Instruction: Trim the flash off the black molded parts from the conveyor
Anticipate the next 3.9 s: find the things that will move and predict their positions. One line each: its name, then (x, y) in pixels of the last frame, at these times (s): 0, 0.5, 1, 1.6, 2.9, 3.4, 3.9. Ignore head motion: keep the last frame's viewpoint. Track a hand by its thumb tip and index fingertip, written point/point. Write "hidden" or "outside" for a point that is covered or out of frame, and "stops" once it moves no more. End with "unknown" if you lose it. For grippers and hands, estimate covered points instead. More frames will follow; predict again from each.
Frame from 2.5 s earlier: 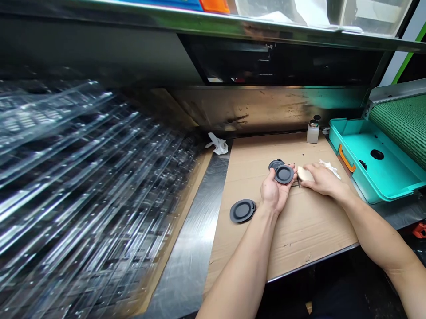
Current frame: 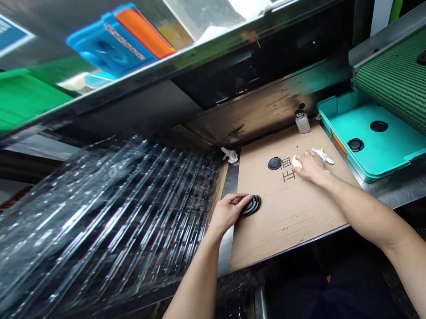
black round molded cap: (250, 205) (249, 202) (249, 202) (243, 203) (279, 186) (289, 177) (288, 177)
cream half-round sponge: (296, 162) (297, 161) (296, 160) (298, 158) (302, 159) (289, 164) (286, 167)
right hand: (294, 167)/(298, 161) (294, 167)/(298, 160) (293, 166)/(298, 159) (292, 164)/(298, 155) (299, 163)/(301, 151) (287, 167)/(286, 162) (288, 173)/(292, 171)

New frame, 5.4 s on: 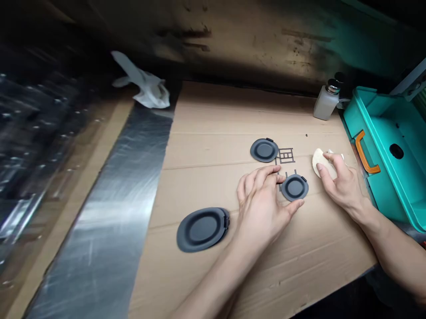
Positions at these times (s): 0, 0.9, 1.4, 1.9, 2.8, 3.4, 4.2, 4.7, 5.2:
black round molded cap: (294, 187) outside hidden hidden hidden hidden hidden hidden hidden
black round molded cap: (264, 150) hidden hidden (279, 154) (226, 135) (227, 127) stops
black round molded cap: hidden outside outside outside outside outside (289, 165) (293, 162) (297, 160)
cream half-round sponge: (323, 163) (338, 174) (338, 174) (338, 174) (311, 161) (320, 165) (302, 160) (311, 151) (304, 177)
right hand: (321, 168)/(323, 155) outside unknown

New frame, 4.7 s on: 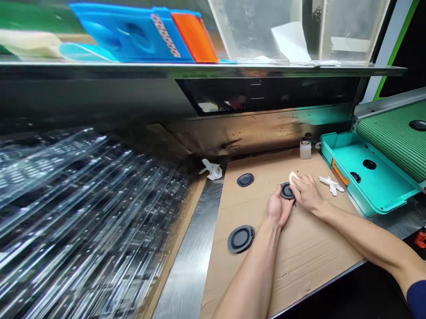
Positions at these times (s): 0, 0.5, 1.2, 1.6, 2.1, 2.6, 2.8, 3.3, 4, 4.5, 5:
black round molded cap: (287, 191) (288, 188) (273, 194) (276, 196) (294, 203) (297, 204) (296, 204) (289, 194) (286, 193) (281, 200) (254, 220)
cream half-round sponge: (294, 179) (290, 196) (300, 189) (307, 200) stops
small white cloth rag: (331, 184) (331, 184) (331, 184) (316, 187) (291, 191) (298, 193) (296, 192) (308, 176) (306, 176) (312, 177) (312, 176)
left hand: (280, 187)/(288, 180) (282, 186)/(293, 182) (264, 187)/(280, 186) (266, 188)/(283, 187) (284, 184)/(300, 196) (289, 183)/(301, 199) (290, 181)/(301, 200) (305, 195)/(274, 171) (296, 188)/(286, 182) (270, 196)/(288, 190) (262, 213)/(260, 207)
right hand: (289, 192)/(286, 187) (290, 197)/(290, 189) (298, 190)/(298, 186) (322, 180)/(322, 183) (294, 194)/(292, 197) (297, 195)/(299, 199) (297, 194)/(299, 199) (308, 177)/(308, 181) (306, 176)/(305, 178) (312, 176)/(311, 178) (312, 176)/(311, 177)

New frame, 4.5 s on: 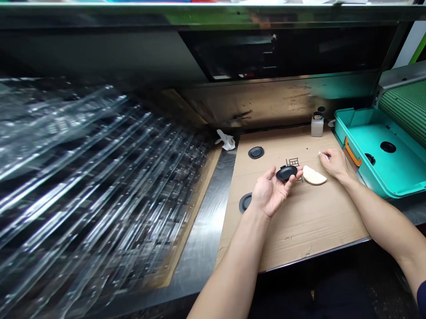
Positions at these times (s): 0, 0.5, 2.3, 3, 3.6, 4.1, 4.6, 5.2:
black round molded cap: (287, 173) (260, 188) hidden (246, 205) stops
black round molded cap: hidden hidden (415, 104) (293, 169) (290, 169) (296, 170) (294, 172) (296, 168)
cream half-round sponge: (313, 175) (313, 175) (313, 175) (303, 161) (294, 169) (302, 157) (297, 167) (303, 171)
small white cloth rag: (321, 154) (321, 154) hidden (326, 168) stops
left hand: (277, 167)/(295, 164) (267, 182)/(267, 176) outside/(422, 94) (290, 161)/(295, 159) (290, 161)/(298, 158) (291, 160)/(299, 158) stops
right hand: (321, 154)/(320, 157) (321, 154)/(320, 155) (321, 161)/(317, 160) (296, 170)/(296, 159) (296, 170)/(291, 164) (298, 170)/(294, 165) (298, 167)/(293, 165) (301, 169)/(300, 163)

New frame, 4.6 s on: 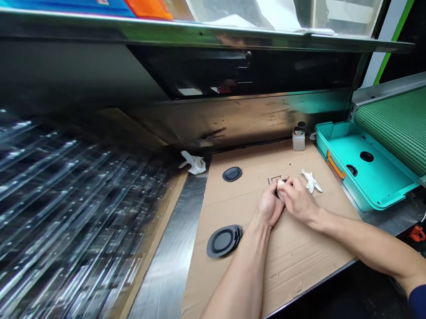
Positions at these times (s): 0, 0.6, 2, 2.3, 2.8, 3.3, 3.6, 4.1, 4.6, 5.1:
black round molded cap: (279, 190) (283, 184) (279, 185) (280, 183) (281, 188) (284, 189) (290, 193) stops
cream half-round sponge: (282, 186) (289, 190) (292, 184) stops
small white cloth rag: (311, 182) (311, 182) (308, 181) (311, 182) (293, 169) (299, 181) (293, 184) stops
left hand: (277, 176)/(288, 174) (276, 175)/(287, 173) (264, 177)/(278, 174) (269, 177)/(281, 171) (274, 179)/(290, 176) (275, 178)/(295, 179) (284, 176)/(299, 184) (288, 179)/(299, 187) stops
right hand: (283, 184)/(278, 182) (287, 185)/(285, 179) (306, 173)/(310, 174) (309, 182)/(311, 180) (294, 171)/(294, 178) (295, 180)/(293, 184) (293, 185)/(292, 187) (296, 186)/(298, 193) stops

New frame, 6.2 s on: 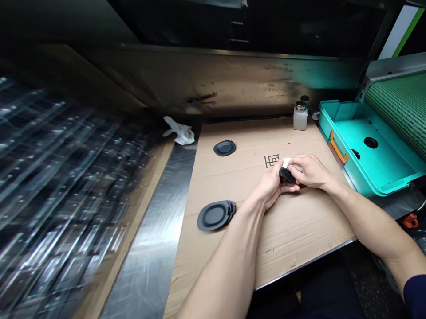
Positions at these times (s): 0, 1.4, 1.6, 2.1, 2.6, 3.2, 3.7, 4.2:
black round molded cap: (287, 175) (218, 147) (223, 151) (227, 150) stops
black round molded cap: (355, 154) (355, 154) (355, 154) (355, 154) (365, 136) (265, 169) (275, 168) (280, 167)
cream half-round sponge: (288, 162) (277, 165) (277, 166) hidden hidden (285, 156) (280, 156) (286, 148)
small white cloth rag: (294, 167) (324, 165) stops
left hand: (282, 161)/(295, 168) (212, 132)/(211, 145) (223, 138)/(218, 148) (362, 149)/(355, 139) (372, 144)/(364, 127) (255, 161)/(261, 158) (266, 159)/(279, 154) (269, 156)/(281, 153)
right hand: (290, 169)/(289, 174) (285, 172)/(282, 169) (284, 173)/(283, 170) unknown

